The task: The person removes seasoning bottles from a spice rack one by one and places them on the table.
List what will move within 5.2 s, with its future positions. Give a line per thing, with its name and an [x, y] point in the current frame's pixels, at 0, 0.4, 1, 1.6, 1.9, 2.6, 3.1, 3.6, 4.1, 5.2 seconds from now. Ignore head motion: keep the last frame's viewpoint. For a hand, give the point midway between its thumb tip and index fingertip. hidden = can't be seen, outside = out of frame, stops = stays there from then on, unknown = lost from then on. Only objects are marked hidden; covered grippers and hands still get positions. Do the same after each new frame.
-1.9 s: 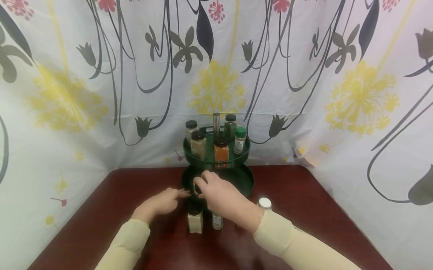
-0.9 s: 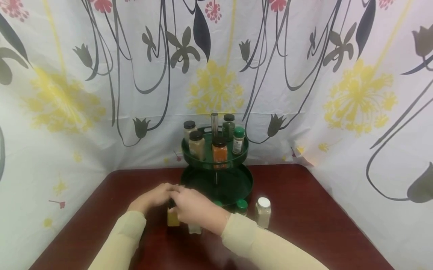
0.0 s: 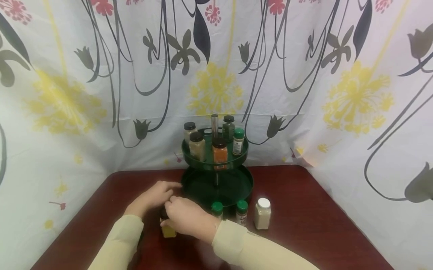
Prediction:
black-capped orange spice bottle: [220, 152] [220, 152] [218, 152] [220, 152] [219, 153] [218, 153] [222, 150] [230, 147] [243, 171] [270, 241]
left hand: [182, 188] [184, 177] [192, 167] [189, 168] [189, 169] [189, 169] [189, 168] [190, 168] stops
right hand: [170, 219] [180, 207] [215, 145] [218, 141] [218, 142] [219, 144] [223, 140] [233, 135] [246, 159] [269, 232]

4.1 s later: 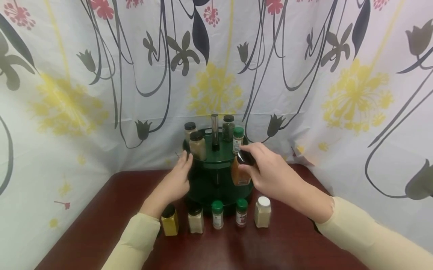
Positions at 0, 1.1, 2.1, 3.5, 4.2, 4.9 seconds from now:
black-capped orange spice bottle: [242, 170] [270, 239] [271, 238] [268, 236] stops
black-capped tan spice bottle: [198, 146] [198, 146] [198, 146] [217, 148] [222, 147] [232, 151]
left hand: [193, 167] [193, 167] [195, 168] [217, 180] [214, 177] [212, 176]
right hand: [244, 158] [268, 230] [263, 220] [217, 138] [222, 139] [240, 142]

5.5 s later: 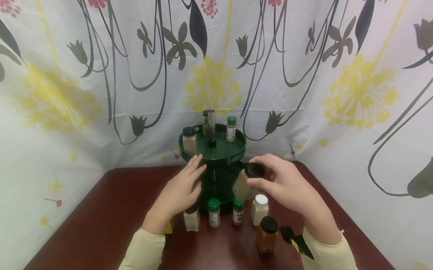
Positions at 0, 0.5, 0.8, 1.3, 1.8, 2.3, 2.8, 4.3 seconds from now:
black-capped tan spice bottle: [248, 181] [241, 216] [241, 228] [242, 236] stops
left hand: [207, 174] [207, 175] [207, 175] [207, 175] [205, 170] [214, 176] [216, 176] [222, 176]
right hand: [250, 173] [238, 209] [244, 222] [243, 232] [240, 232] [240, 231] [239, 229] [229, 151]

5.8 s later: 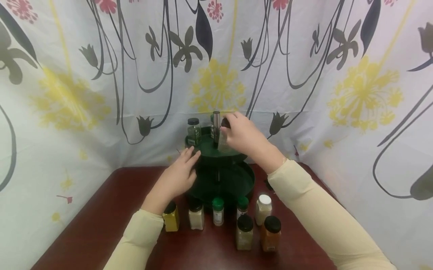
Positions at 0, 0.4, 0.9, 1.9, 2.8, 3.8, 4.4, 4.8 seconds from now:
black-capped pale gray spice bottle: [225, 136] [226, 148] [223, 196] [219, 237] [219, 242] stops
black-capped green herb bottle: [194, 132] [194, 132] [194, 132] [194, 132] [194, 132] [194, 132] [194, 132] [219, 144]
left hand: [202, 161] [203, 162] [202, 164] [206, 164] [210, 167] [208, 163] [195, 162] [199, 163]
right hand: [225, 123] [227, 133] [221, 183] [219, 233] [229, 168] [247, 160] [252, 149] [226, 135]

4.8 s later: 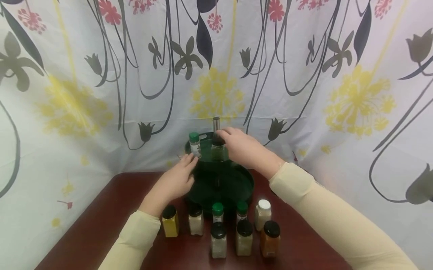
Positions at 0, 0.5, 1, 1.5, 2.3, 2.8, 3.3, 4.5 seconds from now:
black-capped green herb bottle: [219, 149] [225, 150] [226, 149] [225, 142] [201, 196] [192, 227] [190, 242] [190, 248]
left hand: [199, 167] [204, 169] [205, 170] [206, 170] [202, 169] [201, 169] [202, 169] [213, 175]
right hand: [226, 140] [226, 142] [227, 142] [224, 133] [198, 178] [188, 214] [187, 232] [187, 241]

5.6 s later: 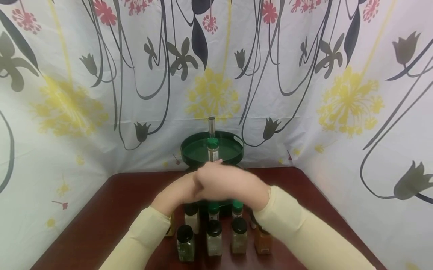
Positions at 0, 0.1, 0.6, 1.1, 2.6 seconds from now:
green-capped white-label spice bottle: [213, 151] [213, 151] [213, 153] [213, 152] [159, 232]
right hand: [204, 198] [204, 182] [208, 143] [210, 143] [160, 221]

